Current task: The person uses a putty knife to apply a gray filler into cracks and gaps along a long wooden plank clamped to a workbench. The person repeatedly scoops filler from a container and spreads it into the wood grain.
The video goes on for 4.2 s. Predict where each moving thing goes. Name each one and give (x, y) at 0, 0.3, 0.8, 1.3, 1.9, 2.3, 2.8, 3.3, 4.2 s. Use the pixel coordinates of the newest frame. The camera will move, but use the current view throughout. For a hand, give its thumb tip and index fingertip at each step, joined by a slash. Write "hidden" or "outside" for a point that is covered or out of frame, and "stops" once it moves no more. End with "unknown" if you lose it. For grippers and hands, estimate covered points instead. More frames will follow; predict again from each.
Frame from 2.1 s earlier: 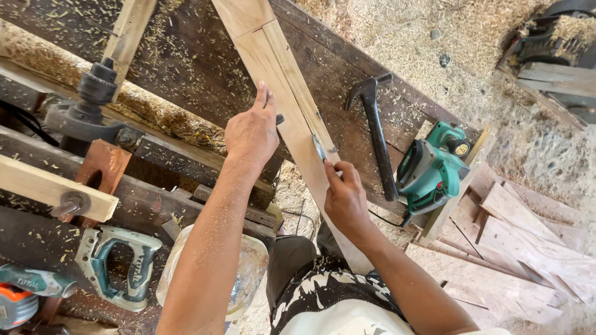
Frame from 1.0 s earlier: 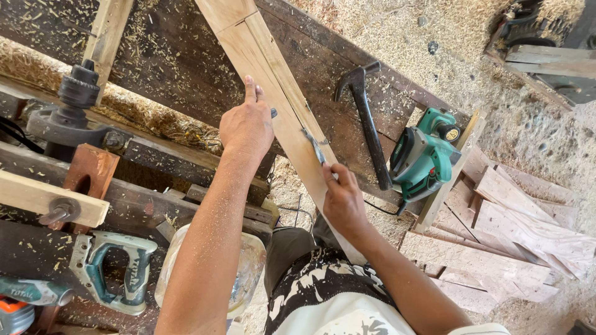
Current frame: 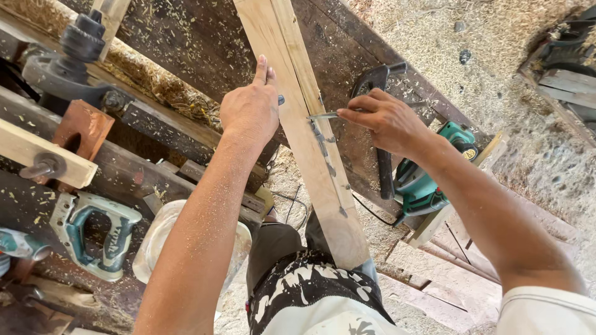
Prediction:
long narrow metal putty knife: (352, 113) (362, 123) (371, 158) (371, 152) (370, 176) (357, 109) (266, 247) (256, 248) (338, 1)
short dark metal tool: (280, 100) (283, 99) (284, 97) (284, 97) (285, 94) (277, 106) (209, 174) (204, 179) (288, 87)
left hand: (258, 100)/(267, 66) (258, 99)/(265, 65) (260, 98)/(264, 64) (258, 100)/(264, 67) (258, 99)/(267, 62) (263, 108)/(282, 75) (193, 187)/(199, 181) (186, 187)/(190, 187) (278, 98)/(269, 48)
right hand: (372, 126)/(339, 115) (372, 133)/(341, 130) (377, 169)/(352, 162) (373, 166)/(349, 157) (385, 180)/(359, 172) (375, 123)/(355, 111) (283, 256)/(256, 252) (266, 254)/(245, 253) (338, 2)/(315, 5)

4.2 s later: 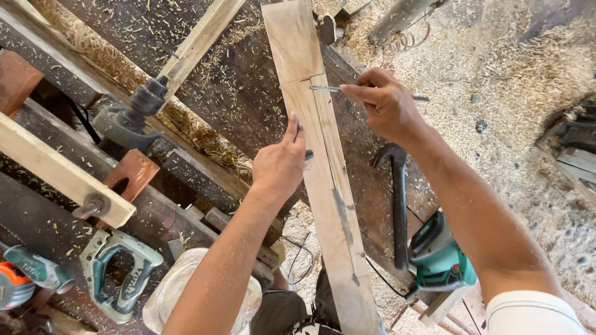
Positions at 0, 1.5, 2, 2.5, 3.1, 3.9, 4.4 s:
long narrow metal putty knife: (361, 92) (347, 75) (352, 70) (358, 65) (362, 73) (366, 83) (367, 71)
short dark metal tool: (308, 154) (317, 155) hidden hidden (327, 155) stops
left hand: (298, 162)/(297, 120) (301, 159)/(295, 130) (368, 126)/(365, 124) (333, 142)/(322, 122) (306, 159)/(305, 130) stops
right hand: (361, 93)/(341, 93) (347, 76)/(328, 82) unknown

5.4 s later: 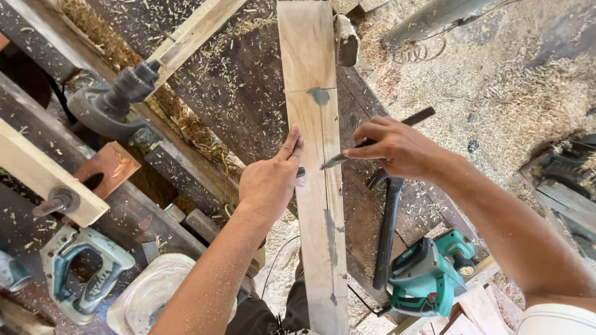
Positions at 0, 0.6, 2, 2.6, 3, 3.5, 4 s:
long narrow metal putty knife: (371, 142) (358, 128) (225, 301) (325, 271) (329, 238) (323, 233) (326, 238)
short dark metal tool: (301, 172) (300, 173) (187, 239) (216, 213) (295, 176) stops
left hand: (280, 173)/(298, 137) (277, 174)/(296, 136) (164, 247)/(169, 245) (208, 220)/(215, 199) (268, 174)/(294, 136) (274, 170)/(294, 135) (275, 170)/(293, 138)
right hand: (375, 152)/(345, 159) (361, 153)/(345, 161) (234, 320)/(214, 310) (324, 285)/(313, 265) (330, 248)/(332, 230) (320, 247)/(321, 230) (321, 253)/(323, 234)

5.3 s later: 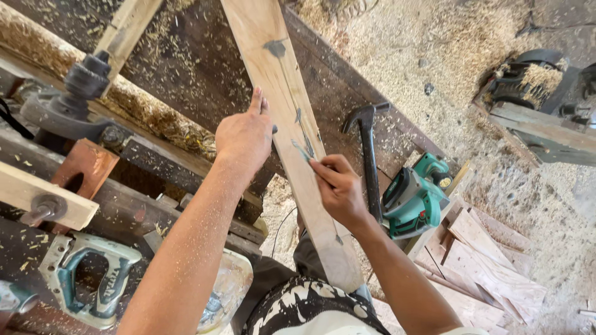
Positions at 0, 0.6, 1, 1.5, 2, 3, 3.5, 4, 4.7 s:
long narrow metal putty knife: (317, 164) (340, 142) (341, 129) (340, 128) (321, 117) (365, 83) (362, 96) (362, 127) (360, 133)
right hand: (321, 168)/(316, 156) (349, 153)/(336, 141) (351, 137)/(336, 127) (343, 131)/(336, 118) (327, 129)/(318, 114) (354, 87)/(343, 87) (356, 100)/(339, 105) (369, 133)/(354, 125) (369, 135)/(351, 129)

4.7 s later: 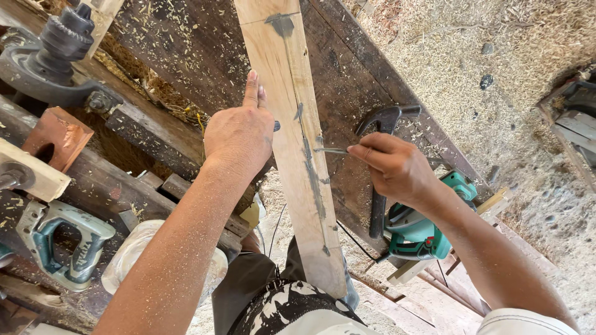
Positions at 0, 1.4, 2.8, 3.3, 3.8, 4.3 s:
long narrow metal putty knife: (363, 154) (352, 73) (378, 53) (358, 63) (356, 73) (355, 81)
left hand: (249, 129)/(256, 86) (250, 127)/(256, 84) (256, 125)/(259, 85) (262, 131)/(261, 85) (265, 133)/(260, 86) (268, 137)/(260, 90)
right hand: (374, 158)/(353, 148) (356, 80)/(339, 66) (354, 53)/(338, 48) (361, 70)/(348, 52) (350, 72)/(341, 61) (358, 91)/(347, 73)

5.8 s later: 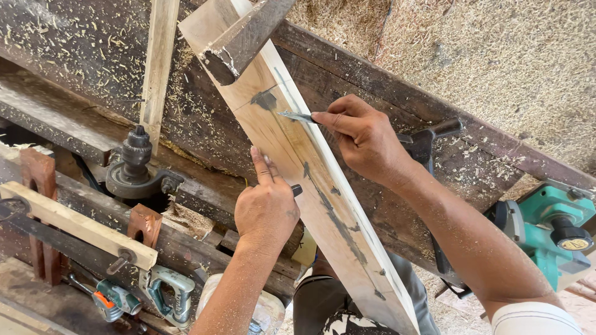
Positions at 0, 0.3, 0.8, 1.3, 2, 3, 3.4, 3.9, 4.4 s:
long narrow metal putty knife: (333, 125) (359, 111) (374, 81) (433, 167) (468, 296) outside outside (364, 300) (338, 251)
short dark metal tool: (296, 190) (297, 189) (300, 187) (292, 193) (305, 286) outside outside (264, 310) (294, 222)
left hand: (283, 199)/(264, 159) (280, 197)/(265, 158) (283, 197)/(267, 157) (283, 199)/(268, 158) (315, 287)/(311, 255) outside outside (268, 315)/(264, 298) (282, 226)/(277, 185)
right hand: (341, 132)/(316, 117) (351, 119)/(325, 107) (330, 103)/(316, 90) (439, 175)/(427, 160) (463, 299)/(458, 279) outside outside (359, 303)/(354, 286) (342, 262)/(333, 245)

